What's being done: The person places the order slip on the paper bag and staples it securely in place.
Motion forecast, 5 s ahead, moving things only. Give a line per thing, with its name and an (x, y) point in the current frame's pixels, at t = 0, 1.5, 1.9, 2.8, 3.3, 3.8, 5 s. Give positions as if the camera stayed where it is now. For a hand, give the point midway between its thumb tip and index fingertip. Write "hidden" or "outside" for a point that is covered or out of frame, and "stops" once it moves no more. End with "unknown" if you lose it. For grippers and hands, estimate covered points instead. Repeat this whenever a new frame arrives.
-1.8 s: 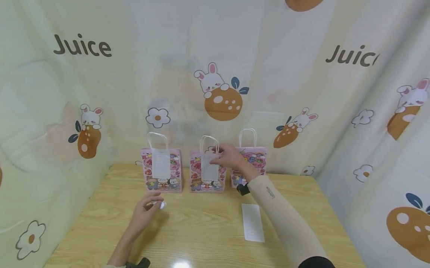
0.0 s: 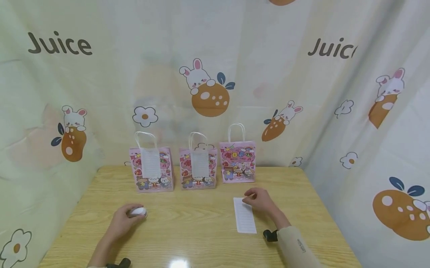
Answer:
pink cartoon paper bag: (238, 162) (238, 162) (238, 162) (238, 162) (238, 162) (241, 166) (236, 190)
white order slip: (245, 215) (246, 216) (239, 184) (237, 159) (238, 158) (239, 159) (233, 185)
left hand: (154, 208) (188, 219) (195, 223) (196, 225) (192, 223) (195, 219) (195, 210)
right hand: (250, 196) (251, 196) (250, 171) (248, 148) (248, 145) (250, 146) (246, 171)

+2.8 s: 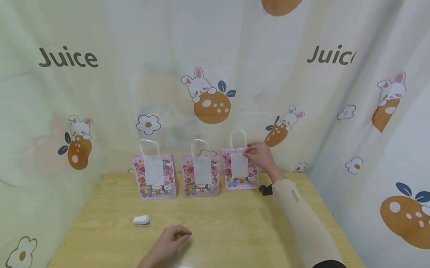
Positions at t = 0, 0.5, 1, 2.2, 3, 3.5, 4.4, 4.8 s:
small white stapler: (141, 221) (141, 221) (141, 221) (141, 221) (142, 219) (142, 220) (165, 196) (180, 188)
pink cartoon paper bag: (241, 169) (241, 169) (243, 172) (238, 197) (221, 201) (220, 200) stops
white order slip: (239, 165) (240, 164) (241, 165) (235, 191) (218, 194) stops
left hand: (198, 232) (195, 230) (198, 226) (198, 217) (157, 214) (156, 215) (175, 194) (189, 185)
right hand: (251, 153) (251, 151) (253, 152) (249, 177) (231, 181) stops

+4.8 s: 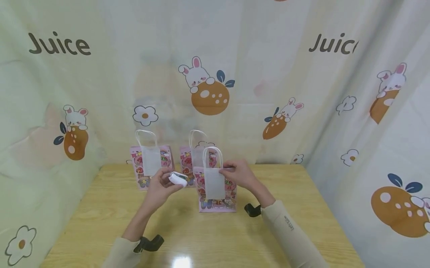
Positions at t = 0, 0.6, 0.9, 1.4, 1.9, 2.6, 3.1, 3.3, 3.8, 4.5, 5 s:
small white stapler: (178, 179) (205, 166) (211, 164) (213, 169) (212, 170) (209, 168) (213, 170) (207, 167) (175, 185) (153, 201) (141, 202)
pink cartoon paper bag: (216, 190) (218, 190) (218, 190) (218, 189) (218, 188) (214, 182) (215, 182) stops
left hand: (187, 177) (213, 164) (219, 163) (223, 167) (221, 170) (218, 168) (223, 169) (216, 166) (183, 179) (167, 198) (156, 198)
right hand: (227, 170) (227, 169) (226, 169) (225, 168) (221, 176) (215, 171) (220, 173) (222, 170) (227, 170) stops

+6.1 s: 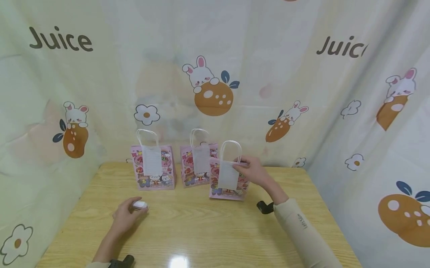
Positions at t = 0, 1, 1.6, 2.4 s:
pink cartoon paper bag: (229, 179) (240, 166) stops
white order slip: (228, 176) (239, 161) stops
left hand: (154, 200) (147, 199) (144, 199) (143, 200)
right hand: (239, 165) (250, 150) (246, 148) (244, 146)

